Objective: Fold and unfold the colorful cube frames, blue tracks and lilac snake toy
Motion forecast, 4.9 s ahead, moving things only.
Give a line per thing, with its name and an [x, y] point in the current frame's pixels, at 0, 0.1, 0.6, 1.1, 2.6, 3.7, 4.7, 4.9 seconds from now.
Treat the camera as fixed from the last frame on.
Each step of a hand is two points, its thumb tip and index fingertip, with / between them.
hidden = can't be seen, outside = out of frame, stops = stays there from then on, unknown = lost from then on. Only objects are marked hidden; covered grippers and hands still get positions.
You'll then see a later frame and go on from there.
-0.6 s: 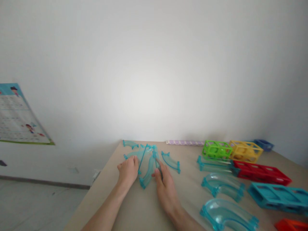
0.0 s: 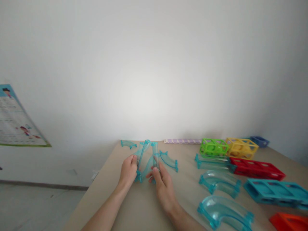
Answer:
straight translucent blue track: [142, 158] [142, 160] [139, 155] [144, 155] [146, 162] [151, 160] [177, 161] [182, 162]
straight translucent blue track: [155, 159] [156, 159] [155, 160] [159, 156] [152, 162] [158, 158] [180, 160] [184, 161]
left hand: [137, 156]/[138, 165] [138, 155]/[139, 166] [138, 154]/[140, 159] [142, 155]/[144, 163] [144, 156]/[146, 165] [147, 159]/[148, 170] [154, 178]/[160, 175] [155, 178]/[160, 175]
right hand: [155, 167]/[153, 159] [156, 166]/[152, 160] [155, 164]/[152, 160] [158, 165]/[154, 160] [151, 168]/[149, 178] [160, 168]/[154, 159] unknown

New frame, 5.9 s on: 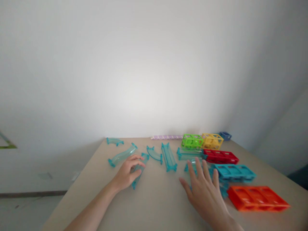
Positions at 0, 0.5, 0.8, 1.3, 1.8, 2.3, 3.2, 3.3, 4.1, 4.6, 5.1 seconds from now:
straight translucent blue track: [168, 157] [170, 151] [174, 150] [172, 149] [174, 153] stops
straight translucent blue track: [170, 157] [172, 150] [176, 149] [174, 149] [175, 152] stops
wavy translucent blue track: [140, 170] [140, 170] [140, 170] [140, 170] [140, 165] [135, 160] [143, 168] stops
wavy translucent blue track: [123, 155] [123, 155] [123, 155] [123, 155] [123, 155] [123, 155] [126, 159] [129, 156] stops
curved translucent blue track: [154, 155] [154, 155] [154, 155] [154, 155] [153, 157] [154, 158] [146, 166] [146, 166] [152, 167] [138, 190] [145, 167]
curved translucent blue track: [115, 141] [115, 141] [115, 141] [115, 141] [115, 141] [115, 141] [115, 141] [115, 141] [112, 148] [109, 166] [135, 171]
left hand: [141, 170]/[146, 168] [141, 170]/[145, 168] [142, 170]/[145, 168] [141, 169]/[145, 167] [142, 171]/[138, 168] [140, 160]/[139, 164] [112, 148]/[113, 150] [111, 147]/[113, 146] [109, 144]/[107, 151] [115, 151]/[107, 161] [140, 165]/[140, 166]
right hand: [184, 177]/[186, 162] [172, 163]/[167, 152] [178, 163]/[172, 151] [174, 165]/[168, 151] [156, 166]/[155, 162] [155, 163]/[156, 166] [147, 172]/[150, 175] [146, 172]/[150, 175] [150, 172]/[156, 177] [140, 199]/[150, 195] [145, 174]/[148, 181]

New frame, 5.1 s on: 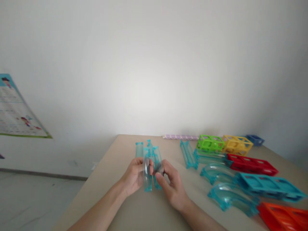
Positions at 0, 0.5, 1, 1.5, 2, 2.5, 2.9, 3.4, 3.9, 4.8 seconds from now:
wavy translucent blue track: [149, 148] [149, 148] [149, 148] [149, 148] [149, 148] [149, 148] [149, 148] [149, 148] [156, 157] [155, 159]
wavy translucent blue track: [139, 153] [139, 153] [139, 153] [139, 153] [139, 153] [139, 153] [139, 153] [141, 154] [142, 153] [145, 156]
curved translucent blue track: [158, 167] [155, 168] [157, 169] [162, 167] [186, 176] [172, 173] [189, 178] [193, 180] stops
curved translucent blue track: [148, 170] [149, 168] [152, 172] [156, 169] [184, 179] [169, 176] [189, 181] [192, 185] stops
left hand: [152, 164]/[153, 165] [152, 160]/[153, 161] [152, 159]/[151, 155] [153, 163]/[153, 154] [156, 184]/[165, 173] [146, 162]/[152, 159] [145, 161]/[150, 159] [140, 157]/[136, 150] [140, 160]/[139, 155] [149, 159]/[146, 167]
right hand: [157, 174]/[160, 181] [155, 176]/[162, 183] [157, 175]/[161, 185] [162, 172]/[163, 173] [170, 180]/[169, 176] [170, 182]/[161, 173] [170, 174]/[167, 175] [166, 173]/[159, 162] [156, 174]/[154, 164] [160, 168]/[158, 168]

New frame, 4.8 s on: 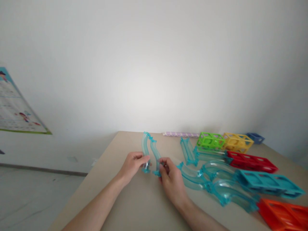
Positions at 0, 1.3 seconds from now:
wavy translucent blue track: [155, 155] [150, 161]
wavy translucent blue track: [145, 151] [146, 161]
left hand: [149, 155]/[147, 163] [139, 144]/[139, 142]
right hand: [160, 165]/[158, 164] [156, 170]/[155, 170]

